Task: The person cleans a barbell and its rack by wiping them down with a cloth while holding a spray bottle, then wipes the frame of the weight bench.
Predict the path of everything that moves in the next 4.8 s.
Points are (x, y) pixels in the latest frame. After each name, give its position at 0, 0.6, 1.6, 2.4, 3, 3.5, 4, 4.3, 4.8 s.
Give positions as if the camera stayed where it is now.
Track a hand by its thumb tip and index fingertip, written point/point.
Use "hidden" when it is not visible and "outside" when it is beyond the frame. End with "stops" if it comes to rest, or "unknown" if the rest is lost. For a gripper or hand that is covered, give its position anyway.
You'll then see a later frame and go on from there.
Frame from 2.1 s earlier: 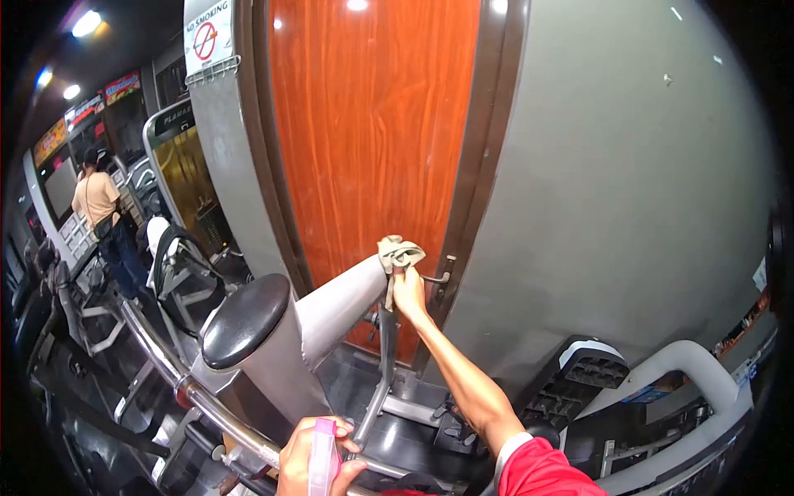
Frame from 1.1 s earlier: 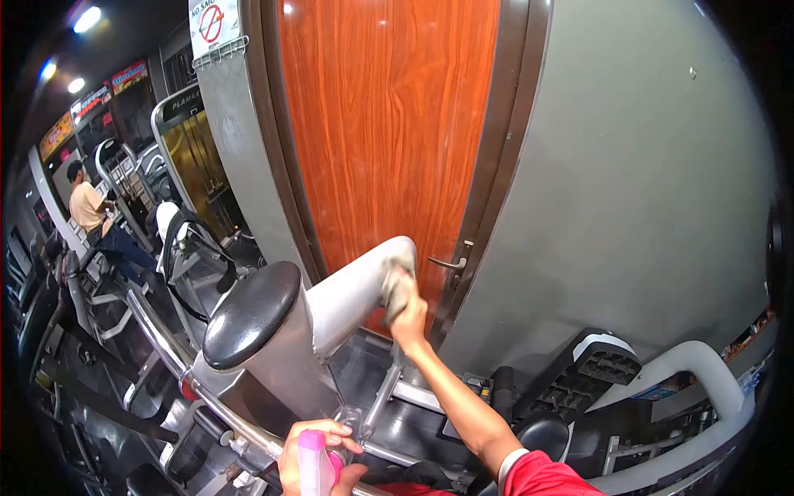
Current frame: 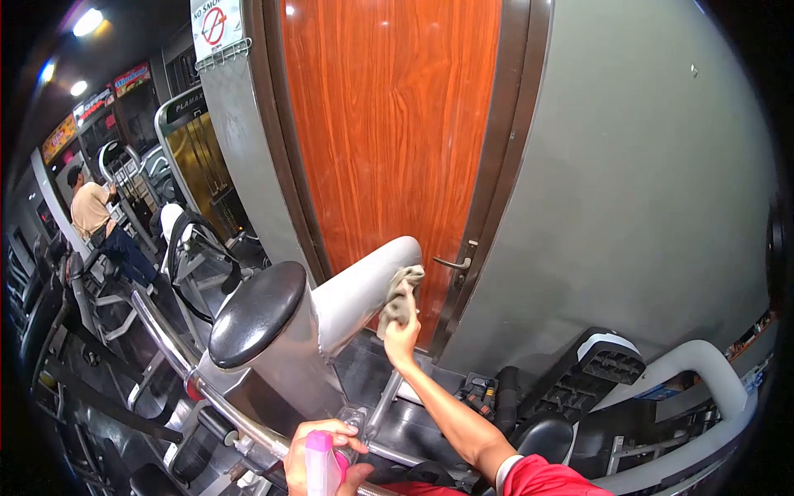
beige cloth: (401, 296) (375, 360) (425, 285) (363, 321) (429, 249) (431, 261) (356, 294) (373, 257) (391, 250)
clear spray bottle with pink nozzle: (329, 461) (334, 453) (337, 439) (334, 437) (338, 432) (335, 435) (330, 439) (324, 443) (318, 446)
left hand: (358, 460)/(350, 433) (365, 463)/(349, 432) (364, 472)/(341, 443) (355, 479)/(325, 442) (357, 481)/(316, 441) (357, 476)/(311, 437) (354, 467)/(312, 433) (358, 466)/(325, 436) (351, 463)/(321, 425)
right hand: (392, 313)/(394, 298) (399, 345)/(376, 343) (420, 275)/(408, 274) (357, 343)/(350, 314) (423, 261)/(423, 262) (417, 271)/(415, 275) (373, 309)/(363, 294) (374, 289)/(363, 262) (410, 255)/(399, 235)

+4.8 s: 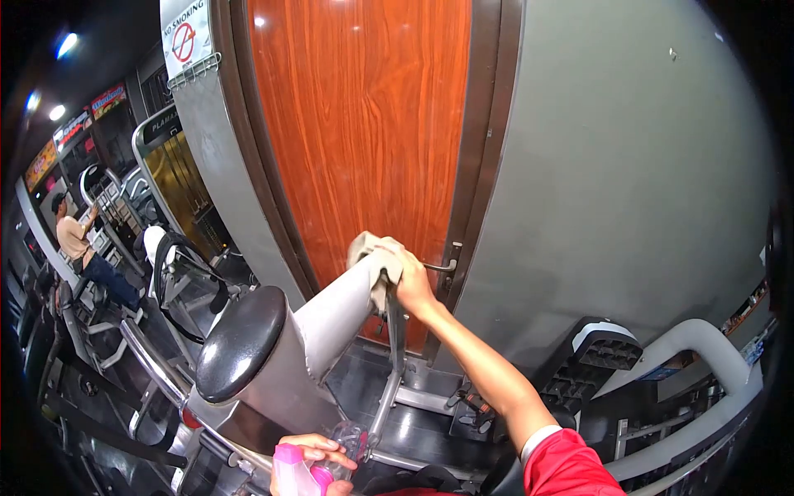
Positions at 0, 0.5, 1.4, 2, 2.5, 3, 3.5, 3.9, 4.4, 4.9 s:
beige cloth: (373, 260) (403, 312) (392, 312) (322, 323) (398, 246) (321, 324) (331, 338) (356, 363) (325, 432) (239, 392)
clear spray bottle with pink nozzle: (318, 469) (316, 468) (311, 470) (314, 467) (314, 467) (313, 464) (299, 480) outside outside outside
left hand: (352, 484)/(318, 448) (349, 480)/(315, 445) (347, 479)/(316, 445) (352, 483)/(308, 448) (350, 482)/(310, 450) (352, 487)/(321, 458) outside/(289, 458) outside/(256, 480) outside outside
right hand: (393, 264)/(381, 245) (407, 302)/(399, 297) (387, 326)/(378, 291) (329, 337)/(311, 294) (402, 249)/(395, 239) (351, 341)/(325, 330) (328, 371)/(324, 359) (356, 384)/(353, 379) (352, 440)/(340, 449) (282, 428)/(247, 421)

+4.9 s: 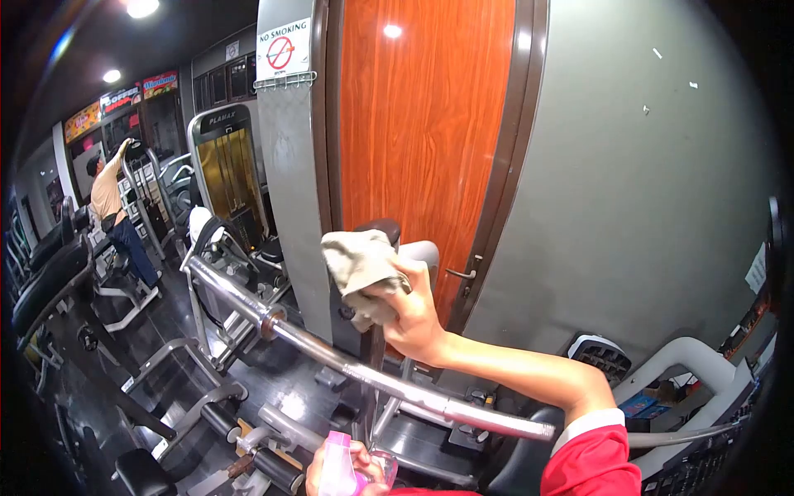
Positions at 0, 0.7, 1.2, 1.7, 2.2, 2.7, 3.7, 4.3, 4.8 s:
beige cloth: (363, 270) (387, 462) (406, 455) (409, 324) (379, 401) (377, 350) (394, 355) (422, 314) (387, 365)
clear spray bottle with pink nozzle: (350, 471) outside outside (323, 485) (345, 478) (341, 487) (347, 488) outside (352, 492)
left hand: (390, 486)/(350, 431) outside/(320, 481) outside/(327, 483) (345, 493)/(340, 463) (363, 476)/(348, 449) (355, 484)/(338, 459) (361, 485)/(342, 461) outside/(341, 468) (364, 493)/(349, 467)
right hand: (379, 309)/(367, 287) (410, 463)/(400, 436) (411, 468)/(404, 449) (393, 356)/(397, 340) (381, 413)/(377, 405) (365, 384)/(370, 366) (384, 363)/(383, 361) (410, 325)/(413, 311) (378, 399)/(385, 381)

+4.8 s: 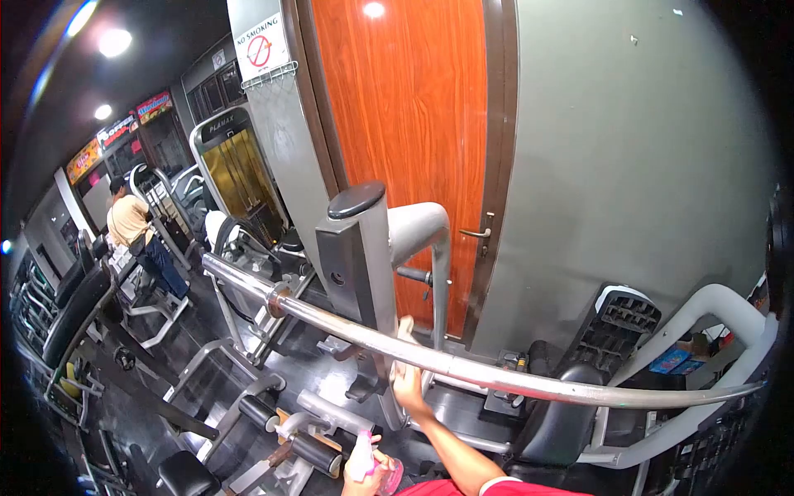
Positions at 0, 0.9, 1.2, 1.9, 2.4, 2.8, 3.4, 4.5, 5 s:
beige cloth: (404, 332) (403, 359) (390, 363) (392, 312) (414, 313) (405, 316) (401, 312) hidden (403, 371)
clear spray bottle with pink nozzle: (373, 465) (364, 467) (368, 466) (362, 467) (378, 465) (366, 470) (367, 465) (357, 467) (351, 471)
left hand: (385, 465)/(370, 439) (377, 470)/(359, 441) (384, 470)/(371, 441) (372, 469)/(363, 443) (392, 464)/(380, 437) (375, 467)/(361, 442) (376, 461)/(363, 437) (366, 463)/(351, 443) (364, 468)/(352, 447)
right hand: (398, 369)/(404, 349) (408, 378)/(404, 365) (387, 384)/(382, 371) (387, 352)/(385, 340) (414, 335)/(418, 322) (394, 350)/(402, 330) (391, 350)/(391, 339) (399, 346)/(397, 348) (411, 360)/(414, 346)

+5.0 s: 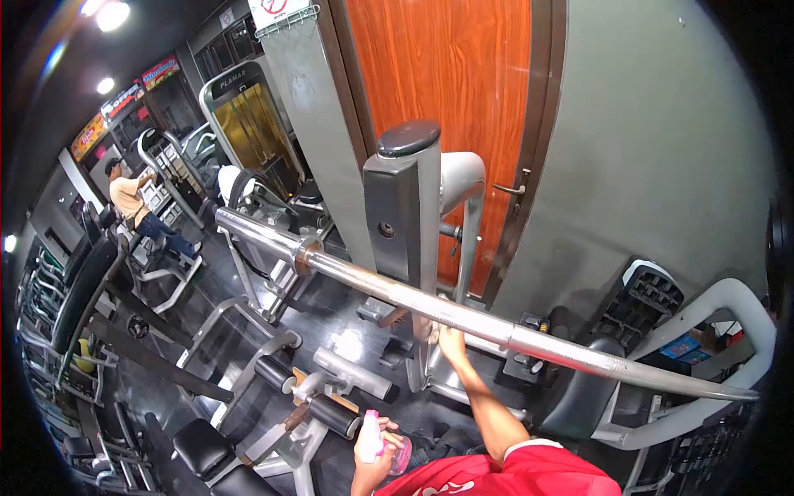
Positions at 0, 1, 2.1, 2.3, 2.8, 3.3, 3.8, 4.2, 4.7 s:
beige cloth: (433, 332) (454, 318) (448, 398) (475, 409) (513, 419) (527, 430) (514, 437) (503, 431) (446, 308)
clear spray bottle with pink nozzle: (382, 445) (329, 461) (338, 459) (360, 456) (427, 434) (440, 440) (434, 446) (427, 449) (423, 466)
left hand: (397, 442)/(383, 419) (346, 473)/(343, 457) (357, 471)/(354, 453) (384, 468)/(377, 450) (452, 437)/(436, 426) (455, 436)/(447, 434) (447, 442)/(440, 441) (440, 445)/(434, 444) (440, 464)/(434, 458)
right hand: (442, 321)/(445, 306) (434, 337)/(443, 328) (459, 395)/(457, 385) (487, 413)/(482, 399) (530, 419)/(514, 411) (544, 431)/(528, 425) (530, 439)/(515, 433) (517, 429)/(499, 425) (440, 327)/(445, 319)

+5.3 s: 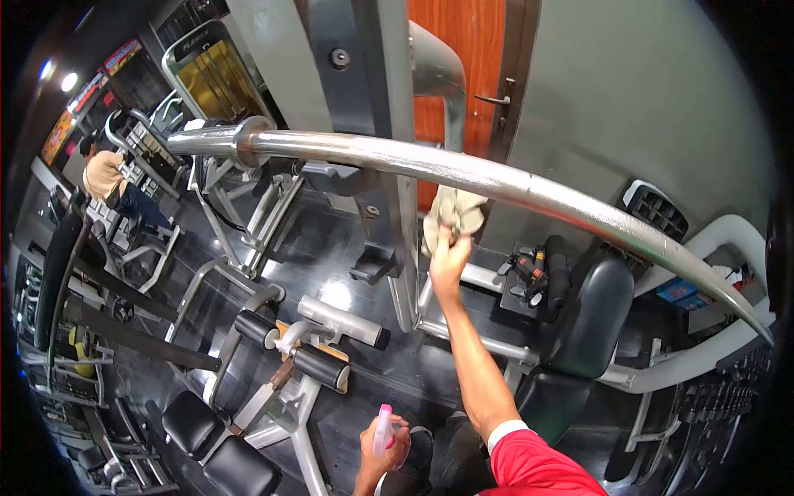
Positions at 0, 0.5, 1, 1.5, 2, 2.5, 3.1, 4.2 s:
beige cloth: (453, 216) (430, 238) (421, 250) (418, 214) (427, 227) (416, 266) (395, 317) (431, 311)
clear spray bottle with pink nozzle: (385, 432) (390, 437) (396, 436) (406, 435) (381, 442) (342, 453) (331, 464) (370, 465)
left hand: (406, 427)/(399, 420) (411, 429)/(405, 424) (415, 428)/(409, 424) (424, 426)/(419, 423) (404, 438)/(401, 433) (361, 453)/(360, 447) (346, 464)/(344, 458) (389, 462)/(385, 456)
right hand: (438, 229)/(439, 225) (427, 242)/(429, 230) (422, 244)/(410, 236) (421, 206)/(418, 197) (420, 251)/(424, 242) (398, 285)/(401, 287) (395, 340)/(399, 326) (441, 312)/(437, 303)

